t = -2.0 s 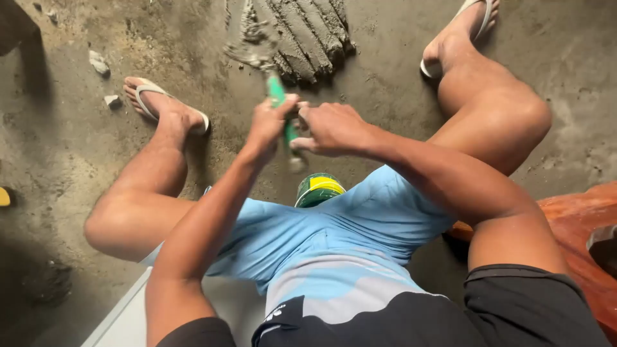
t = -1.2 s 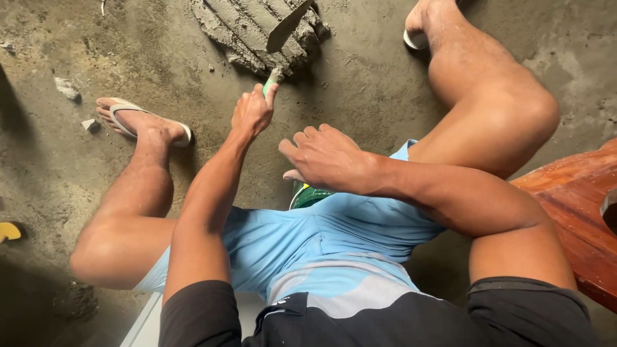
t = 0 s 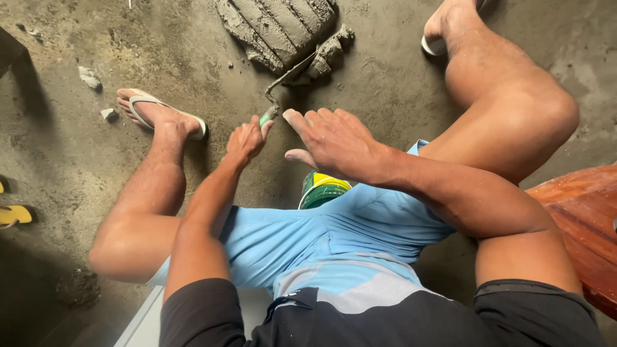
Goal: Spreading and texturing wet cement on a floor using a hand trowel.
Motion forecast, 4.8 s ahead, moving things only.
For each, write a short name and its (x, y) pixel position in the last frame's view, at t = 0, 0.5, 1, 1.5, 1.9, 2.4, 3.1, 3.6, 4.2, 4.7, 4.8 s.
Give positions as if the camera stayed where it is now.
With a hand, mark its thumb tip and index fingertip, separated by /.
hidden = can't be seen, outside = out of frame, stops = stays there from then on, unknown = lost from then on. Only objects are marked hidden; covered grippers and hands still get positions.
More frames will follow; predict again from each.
green-handled trowel: (274, 108) (280, 54) (261, 95) (263, 40) (267, 38) (219, 85) outside (217, 43) (196, 60) (248, 57) (252, 51)
left hand: (272, 123)/(257, 132) (282, 65)/(266, 78) (263, 107)/(248, 117) (262, 50)/(248, 66) (268, 48)/(253, 60) (221, 99)/(207, 112) (255, 6)/(237, 19) (219, 51)/(201, 64) (200, 75)/(200, 82) (260, 66)/(254, 78) (259, 66)/(257, 79)
right hand: (287, 154)/(291, 114) (290, 159)/(290, 118) (292, 147)/(297, 109) (299, 150)/(314, 122) (300, 138)/(309, 103) (302, 143)/(310, 107) (298, 129)/(305, 91) (301, 131)/(308, 95) (300, 144)/(307, 108) (307, 135)/(311, 102) (307, 135)/(312, 102)

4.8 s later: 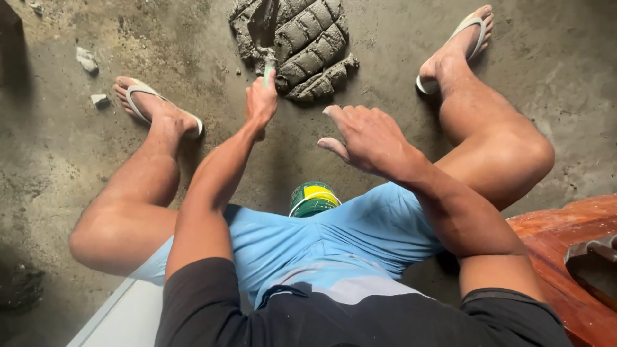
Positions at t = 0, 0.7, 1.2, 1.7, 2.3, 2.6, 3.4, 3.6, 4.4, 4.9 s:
green-handled trowel: (269, 60) (286, 74) (329, 77) (309, 101) (252, 99) (241, 78) (243, 87) (244, 101) (254, 127) (243, 95)
left hand: (274, 74)/(267, 87) (279, 82)/(297, 107) (273, 138)/(251, 145) unknown
right hand: (322, 143)/(329, 113) (306, 121)/(322, 108) (310, 98)/(319, 95) (301, 119)/(315, 128) (248, 114)/(256, 124) (239, 88)/(247, 99) (239, 100)/(250, 105) (242, 115)/(252, 123) (250, 142)/(260, 148) (239, 111)/(248, 119)

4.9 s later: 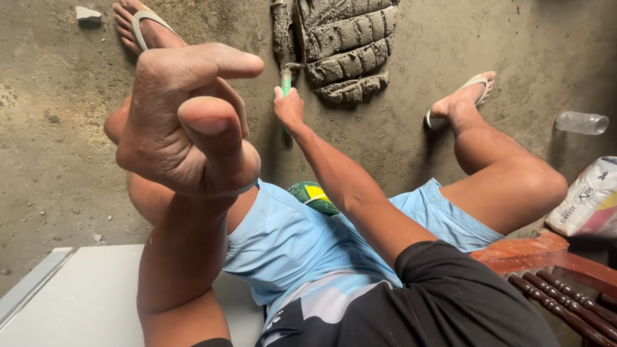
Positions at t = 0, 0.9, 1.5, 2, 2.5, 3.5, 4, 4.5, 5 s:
green-handled trowel: (286, 74) (296, 99) (384, 63) (438, 24) (426, 15) (439, 66) (427, 66) (438, 71) (435, 77)
left hand: (207, 109)/(246, 61) (211, 126)/(253, 75) (282, 132)/(297, 105) (347, 89)/(324, 66) (234, 174)/(235, 108) (418, 81)/(374, 73) (266, 78)/(289, 107) (417, 35)/(346, 70) (398, 75)/(355, 73)
right hand: (279, 90)/(280, 101) (284, 116)/(293, 124) (369, 77)/(375, 82) (443, 33)/(447, 55) (429, 20)/(436, 41) (443, 68)/(450, 92) (430, 70)/(439, 90) (442, 76)/(447, 99) (437, 82)/(447, 101)

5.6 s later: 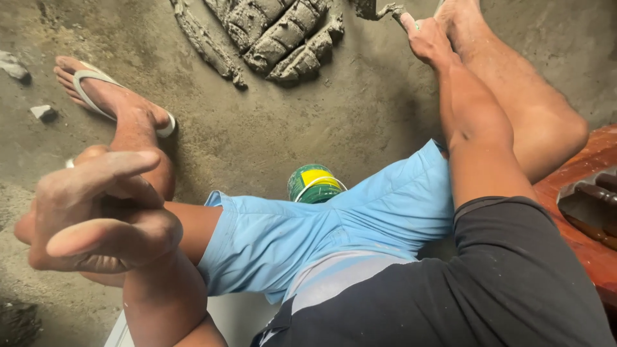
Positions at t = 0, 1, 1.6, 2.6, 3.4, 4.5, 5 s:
green-handled trowel: (397, 12) (382, 56) (382, 76) (379, 42) (387, 33) (351, 7) (350, 14)
left hand: (66, 234)/(149, 153) (31, 291)/(122, 180) (101, 244)/(166, 157) (106, 247)/(171, 154) (118, 255)/(182, 158) (140, 219)/(194, 145) (61, 250)/(158, 159)
right hand: (404, 14)/(421, 41) (387, 58)/(406, 79) (387, 77)/(409, 94) (383, 41)/(410, 55) (389, 36)/(413, 56) (351, 8)/(376, 28) (354, 14)/(380, 34)

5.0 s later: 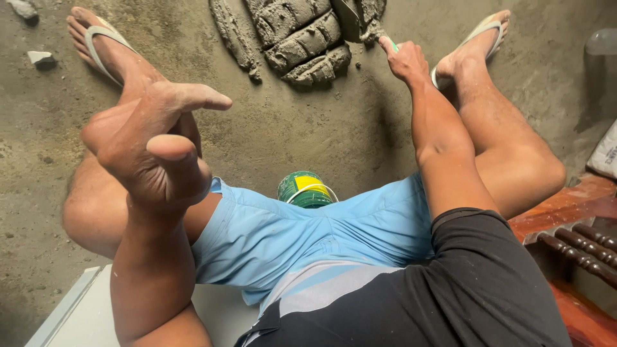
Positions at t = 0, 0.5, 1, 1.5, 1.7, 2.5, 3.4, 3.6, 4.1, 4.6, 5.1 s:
green-handled trowel: (378, 35) (401, 41) (378, 14) outside (362, 3) outside outside outside (389, 86) (377, 103) (401, 83)
left hand: (164, 152)/(226, 106) (110, 200)/(199, 126) (171, 176)/(229, 121) (170, 167)/(231, 115) (173, 160)/(236, 114) (39, 243)/(163, 147) (15, 233)/(162, 132) (18, 263)/(169, 142) (39, 231)/(180, 132) (146, 198)/(227, 126) (159, 163)/(226, 133)
right hand: (381, 36)/(401, 59) (405, 42)/(415, 70) (380, 15)/(397, 41) (366, 1)/(383, 26) (362, 4)/(377, 36) outside/(386, 28) outside/(383, 21) (404, 1)/(407, 38) (392, 85)/(412, 109) (380, 103)/(399, 122) (405, 87)/(414, 113)

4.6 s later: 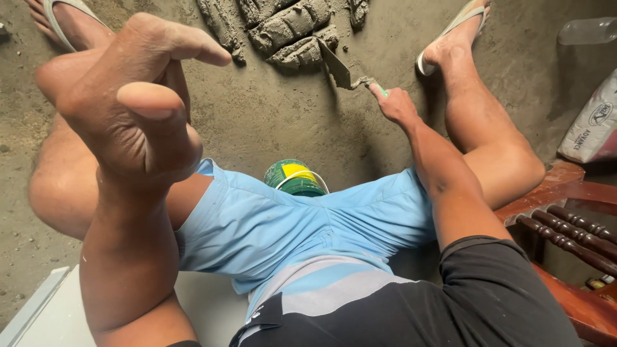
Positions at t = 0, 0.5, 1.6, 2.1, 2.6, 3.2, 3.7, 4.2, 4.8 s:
green-handled trowel: (368, 83) (393, 62) (370, 54) (362, 35) (347, 20) (373, 34) outside outside outside
left hand: (141, 105)/(227, 64) (156, 69)/(226, 75) (134, 57)/(205, 64) (119, 101)/(207, 84) (150, 55)/(217, 62) (165, 73)/(236, 65) (141, 62)/(231, 56) (98, 81)/(198, 64) (72, 129)/(170, 81)
right hand: (371, 83)/(391, 103) (396, 67)/(406, 94) (375, 54)/(383, 82) (367, 37)/(384, 63) (351, 21)/(367, 49) (377, 35)/(389, 65) outside/(365, 17) outside/(357, 26) outside

